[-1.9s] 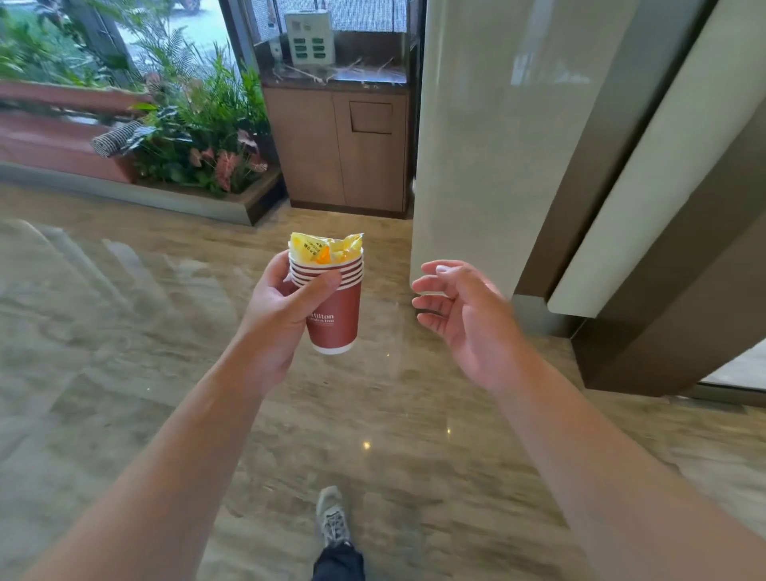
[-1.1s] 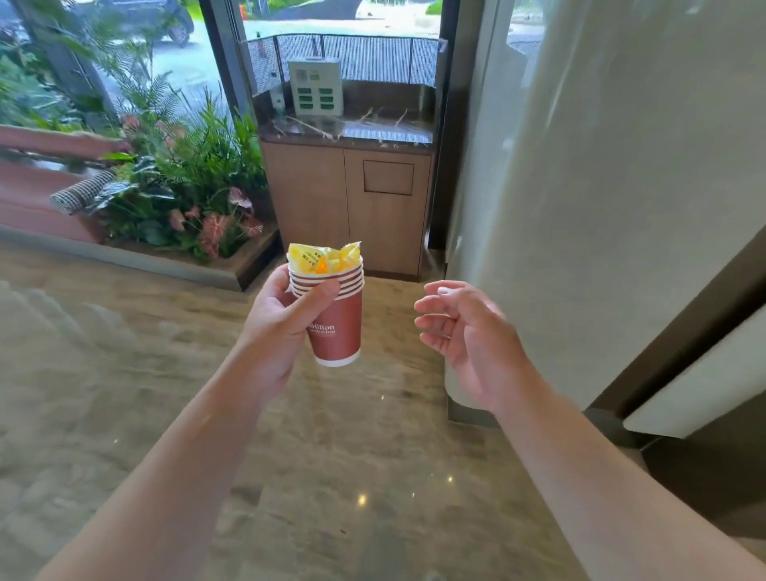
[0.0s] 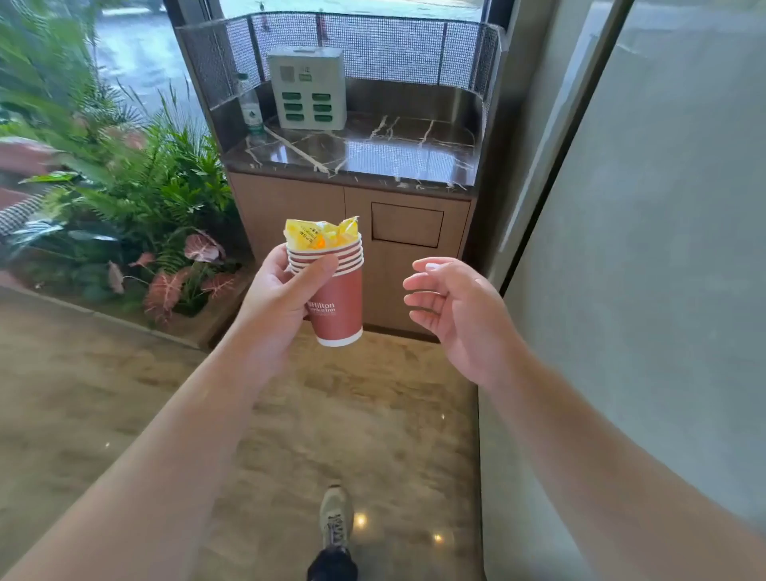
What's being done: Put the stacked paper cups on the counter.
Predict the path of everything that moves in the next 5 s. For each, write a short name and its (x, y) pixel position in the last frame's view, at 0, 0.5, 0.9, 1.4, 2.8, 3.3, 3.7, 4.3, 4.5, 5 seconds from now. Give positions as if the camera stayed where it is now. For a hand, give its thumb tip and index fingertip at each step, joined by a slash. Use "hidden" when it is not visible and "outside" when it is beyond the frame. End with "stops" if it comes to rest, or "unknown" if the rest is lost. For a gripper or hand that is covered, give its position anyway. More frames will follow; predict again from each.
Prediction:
stack of red paper cups with yellow wrapper: (329, 283) (333, 164) (347, 144) (392, 112) (416, 117) (414, 119) (410, 116) (410, 116) (410, 116) hidden
left hand: (333, 260)/(324, 244) (336, 150)/(341, 149) (351, 136)/(353, 131) (398, 106)/(394, 105) (421, 125)/(419, 111) (417, 123)/(416, 115) (416, 90)/(418, 91) (453, 101)/(455, 101) (478, 108)/(483, 114) (532, 177)/(542, 192)
right hand: (431, 274)/(413, 266) (395, 161)/(386, 159) (400, 146)/(393, 143) (433, 115)/(428, 117) (439, 115)/(436, 115) (435, 121)/(432, 121) (436, 106)/(433, 107) (471, 111)/(467, 110) (495, 125)/(491, 121) (531, 205)/(536, 208)

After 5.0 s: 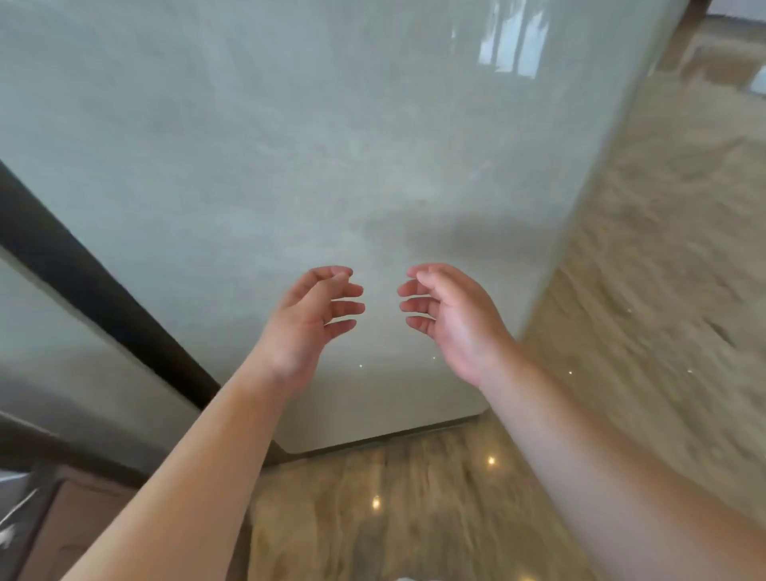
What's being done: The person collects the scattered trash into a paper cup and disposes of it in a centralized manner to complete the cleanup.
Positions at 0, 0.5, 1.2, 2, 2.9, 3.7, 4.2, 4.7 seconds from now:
left hand: (341, 278)/(350, 276) (639, 253)/(640, 258) outside outside outside outside outside outside
right hand: (417, 277)/(407, 276) (729, 300)/(720, 293) outside outside outside outside outside outside

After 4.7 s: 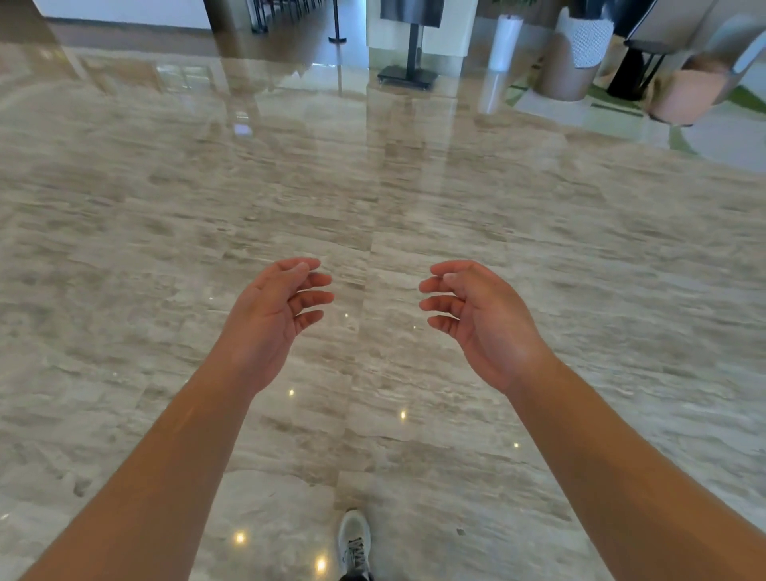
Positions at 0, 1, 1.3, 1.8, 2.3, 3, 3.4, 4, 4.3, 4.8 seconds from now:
left hand: (302, 264)/(318, 261) (306, 54)/(311, 58) (308, 22)/(313, 26) (288, 15)/(293, 19) outside outside outside outside outside outside
right hand: (445, 278)/(431, 268) (357, 75)/(351, 70) (354, 37)/(348, 33) (327, 26)/(323, 26) outside outside outside outside outside outside

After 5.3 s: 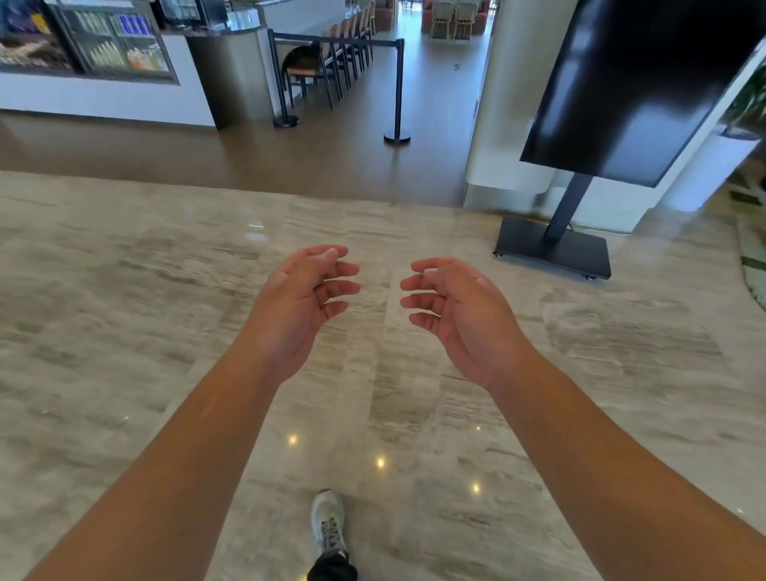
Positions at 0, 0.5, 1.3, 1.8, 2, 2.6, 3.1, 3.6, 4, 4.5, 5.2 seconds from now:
left hand: (334, 253)/(346, 250) (292, 124)/(303, 129) (380, 60)/(383, 63) (386, 54)/(389, 57) (387, 50)/(390, 53) (393, 32)/(397, 33) (419, 27)/(422, 27) (424, 19)/(428, 18) (420, 15)/(423, 18) (423, 14)/(425, 14) (440, 1)/(441, 3)
right hand: (426, 276)/(412, 267) (346, 140)/(339, 138) (408, 74)/(403, 70) (415, 63)/(410, 60) (412, 59)/(408, 56) (414, 34)/(412, 35) (437, 27)/(435, 26) (443, 18)/(440, 18) (436, 15)/(434, 15) (436, 15)/(434, 14) (451, 6)/(449, 5)

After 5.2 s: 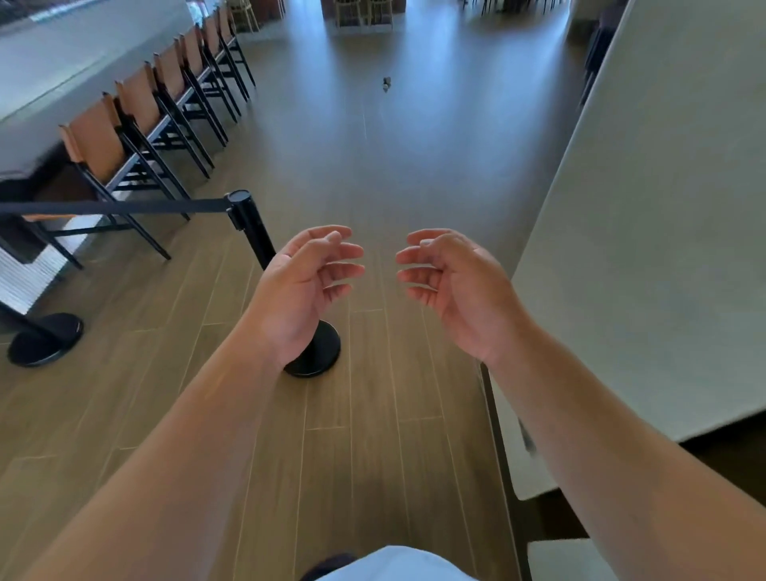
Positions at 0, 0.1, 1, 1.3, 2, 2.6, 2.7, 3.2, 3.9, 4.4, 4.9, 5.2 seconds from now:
left hand: (336, 238)/(350, 233) (341, 211)/(355, 208) (337, 75)/(342, 77) (344, 60)/(349, 63) (354, 13)/(358, 16) outside/(343, 2) outside outside outside outside outside outside
right hand: (424, 249)/(409, 240) (423, 224)/(410, 213) (374, 77)/(366, 73) (371, 59)/(364, 56) (384, 17)/(379, 14) (365, 3)/(361, 1) (361, 1)/outside (342, 1)/outside outside outside outside outside

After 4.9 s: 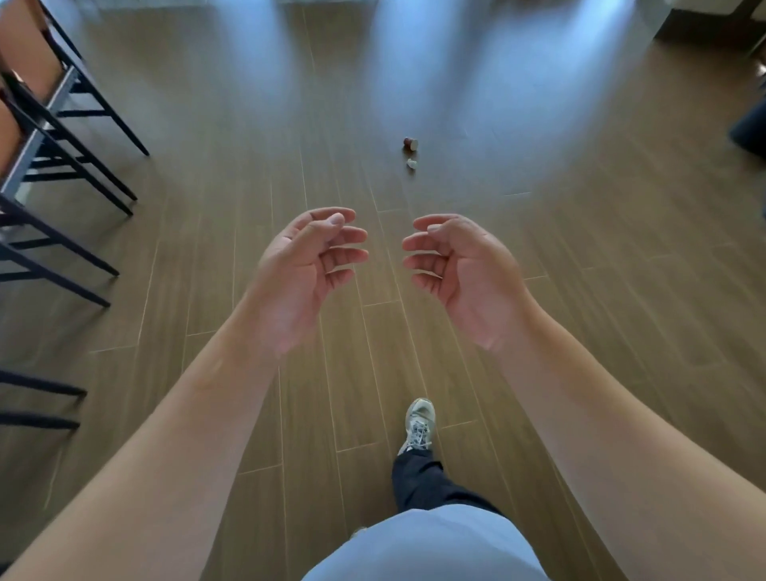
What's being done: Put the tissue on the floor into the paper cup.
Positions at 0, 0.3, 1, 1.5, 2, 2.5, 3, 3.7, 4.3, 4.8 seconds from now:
left hand: (339, 220)/(352, 215) (380, 130)/(387, 132) (421, 23)/(424, 30) outside outside outside outside (427, 30)/(428, 35) (413, 126)/(413, 125) (407, 150)/(413, 146)
right hand: (431, 235)/(415, 226) (442, 143)/(429, 139) (460, 44)/(451, 43) outside outside outside outside (434, 38)/(433, 35) (417, 145)/(417, 146) (414, 165)/(412, 164)

